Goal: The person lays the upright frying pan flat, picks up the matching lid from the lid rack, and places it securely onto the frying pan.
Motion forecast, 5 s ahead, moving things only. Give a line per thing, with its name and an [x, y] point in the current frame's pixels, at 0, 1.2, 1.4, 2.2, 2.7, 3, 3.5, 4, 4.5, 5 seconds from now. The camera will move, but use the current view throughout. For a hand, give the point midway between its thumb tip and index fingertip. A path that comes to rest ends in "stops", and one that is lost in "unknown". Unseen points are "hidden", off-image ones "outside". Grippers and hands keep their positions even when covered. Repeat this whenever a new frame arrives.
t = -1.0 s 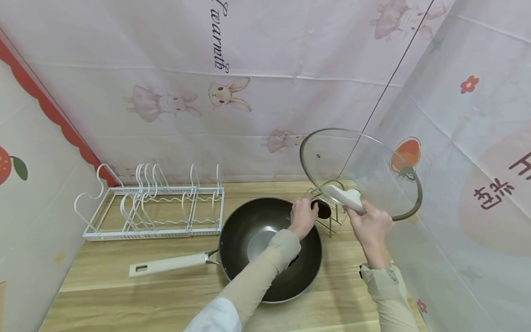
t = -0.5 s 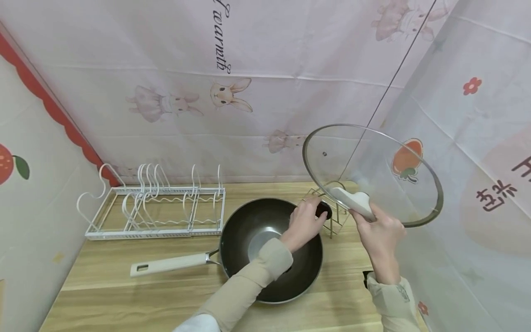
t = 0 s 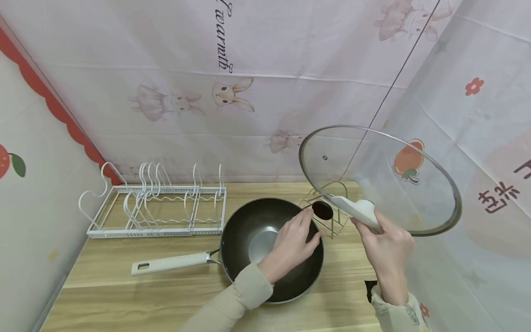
glass pan lid with white handle: [379, 182] [338, 207] [331, 210] [306, 214] [297, 213] [290, 217] [287, 223] [281, 233] [277, 241] [272, 245]
left hand: [311, 220] [223, 251] [210, 254] [193, 259] stops
right hand: [358, 222] [326, 251] [319, 256] [309, 259] [308, 253] [307, 247] [302, 242] [294, 247] [287, 250] [281, 251]

